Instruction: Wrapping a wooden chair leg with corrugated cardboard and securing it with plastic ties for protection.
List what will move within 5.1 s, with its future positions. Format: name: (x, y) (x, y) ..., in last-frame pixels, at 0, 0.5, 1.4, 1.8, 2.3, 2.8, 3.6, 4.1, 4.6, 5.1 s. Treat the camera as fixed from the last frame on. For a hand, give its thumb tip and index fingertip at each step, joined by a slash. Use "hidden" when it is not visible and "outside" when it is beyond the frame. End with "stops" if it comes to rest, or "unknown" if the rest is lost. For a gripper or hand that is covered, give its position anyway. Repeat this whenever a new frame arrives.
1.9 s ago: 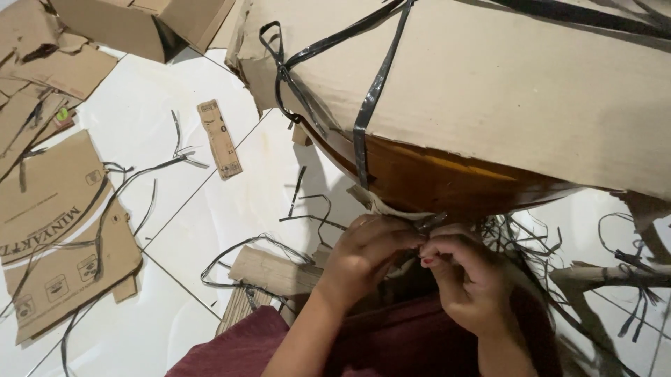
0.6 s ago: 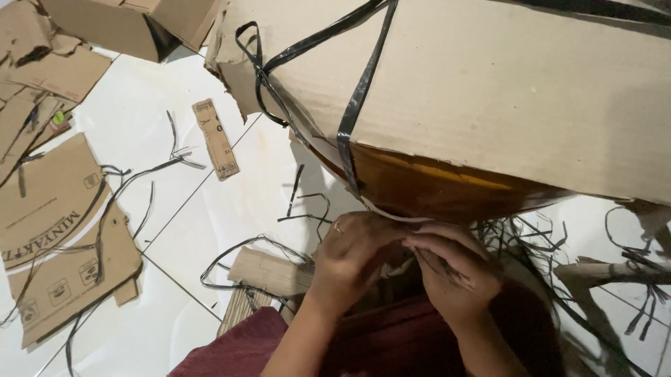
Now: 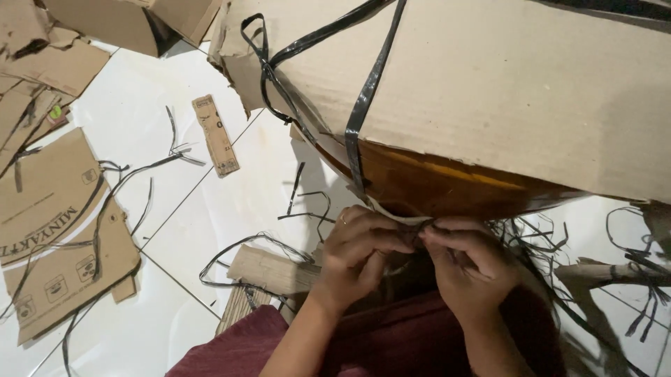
black plastic tie: (417, 229) (417, 221) (403, 230) (406, 226) (410, 230) (404, 233) (402, 226) (394, 233) stops
left hand: (388, 239)/(409, 248) (399, 227)/(403, 228) (391, 234)/(400, 229) (399, 239)/(398, 223) (395, 243)/(390, 239) (401, 246)/(388, 218) (376, 227)/(352, 225) (342, 309)/(348, 292) (342, 349)/(340, 333) (357, 352)/(354, 340)
right hand: (424, 232)/(428, 236) (433, 221)/(439, 227) (411, 239)/(404, 240) (419, 230)/(410, 230) (426, 233)/(416, 238) (420, 237)/(412, 238) (434, 225)/(429, 229) (421, 247)/(415, 243) (389, 309)/(381, 302) (347, 297)/(345, 293)

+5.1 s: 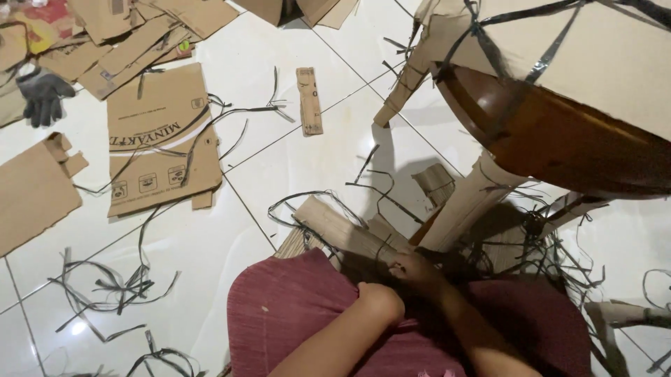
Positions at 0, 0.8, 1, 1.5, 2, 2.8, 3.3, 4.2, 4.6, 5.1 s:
black plastic tie: hidden hidden hidden (363, 202) (503, 247) (487, 218) (419, 182) (477, 227) (474, 231) (476, 219)
left hand: (398, 311)/(392, 305) (408, 309)/(405, 300) (410, 306)/(409, 298) (403, 290)/(410, 285) (400, 277)/(413, 275) (458, 219)/(454, 195) (429, 196)/(430, 180) (481, 220)/(483, 215) (478, 226)/(491, 220) (469, 218)/(479, 224)
right hand: (391, 269)/(388, 266) (375, 240)/(383, 222) (385, 230)/(389, 213) (384, 223)/(383, 220) (509, 257)/(507, 266) (490, 215)/(493, 233) (488, 220)/(487, 237) (474, 249)/(469, 248) (474, 249)/(468, 245) (484, 221)/(479, 219)

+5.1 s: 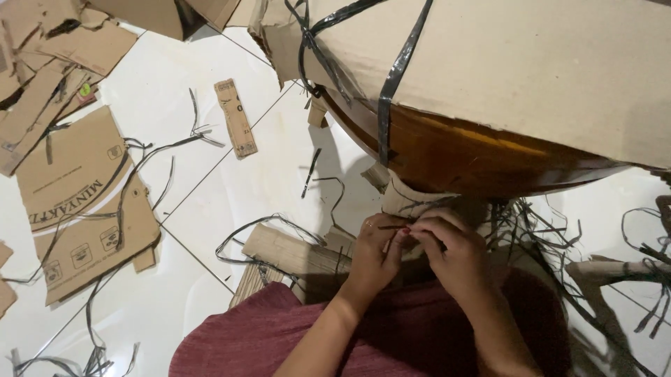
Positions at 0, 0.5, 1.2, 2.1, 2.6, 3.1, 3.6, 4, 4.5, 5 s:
black plastic tie: (408, 227) (403, 220) (401, 215) (412, 223) (401, 227) (392, 229) (389, 229) (385, 238) (383, 232) (388, 224)
left hand: (401, 227)/(413, 231) (401, 223)/(402, 231) (404, 221)/(400, 221) (409, 227)/(409, 222) (404, 232)/(410, 244) (392, 242)/(397, 251) (394, 240)/(401, 239) (387, 240)/(393, 248) (358, 227)/(363, 224) (356, 205)/(355, 215)
right hand: (415, 228)/(410, 228) (421, 225)/(410, 226) (430, 226)/(411, 227) (434, 236)/(413, 234) (433, 242)/(417, 241) (414, 243)/(405, 240) (411, 241)/(400, 240) (407, 241)/(394, 243) (402, 239)/(400, 240) (404, 235)/(396, 243)

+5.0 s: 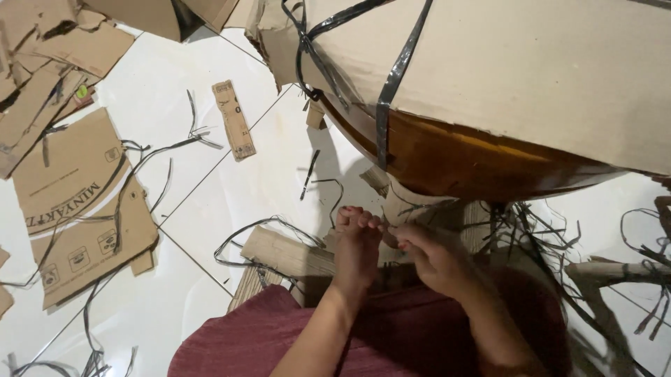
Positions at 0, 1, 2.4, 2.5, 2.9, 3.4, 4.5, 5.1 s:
black plastic tie: (388, 226) (403, 231) (400, 239) (400, 239) (396, 239) (397, 230) (392, 225) (398, 230)
left hand: (355, 207)/(355, 217) (383, 237)/(388, 229) (403, 237)/(407, 230) (401, 237)/(406, 231) (395, 236)/(402, 233) (394, 235)/(402, 231) (389, 226)/(391, 218) (395, 232)/(398, 229)
right hand: (404, 237)/(396, 246) (418, 232)/(407, 243) (406, 247)/(398, 242) (405, 245)/(398, 244) (404, 243)/(402, 239) (404, 238)/(403, 227) (411, 229)/(390, 224) (407, 229)/(398, 230)

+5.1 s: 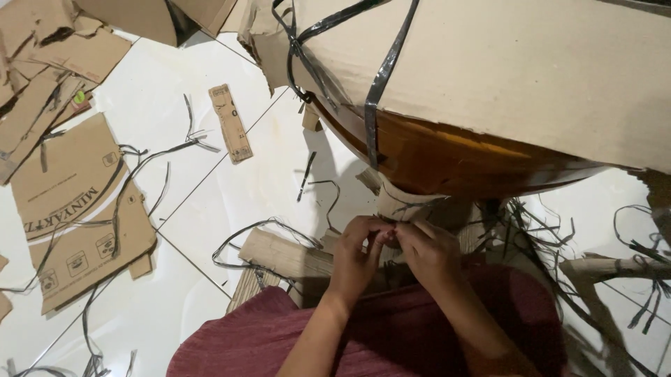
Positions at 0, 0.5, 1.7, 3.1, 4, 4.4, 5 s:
right hand: (401, 226)/(393, 228) (399, 226)/(395, 225) (387, 233)/(383, 222) (393, 238)/(389, 238) (406, 224)/(405, 225) (409, 226)/(407, 227) (398, 229)/(401, 234)

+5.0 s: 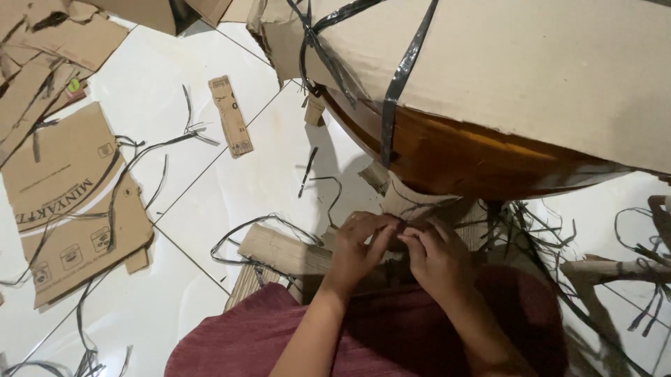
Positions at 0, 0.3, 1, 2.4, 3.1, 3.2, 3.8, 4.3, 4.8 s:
left hand: (395, 224)/(398, 222) (396, 229)/(404, 226) (396, 226)/(398, 227) (392, 226)/(385, 220) (397, 227)/(396, 226) (397, 227)/(396, 228) (394, 227)/(384, 225) stops
right hand: (406, 230)/(409, 235) (397, 234)/(401, 237) (411, 230)/(401, 225) (407, 227)/(403, 226) (406, 225)/(402, 226) (406, 226)/(402, 227) (407, 229)/(403, 233) (401, 232)/(397, 233) (402, 236)/(393, 236)

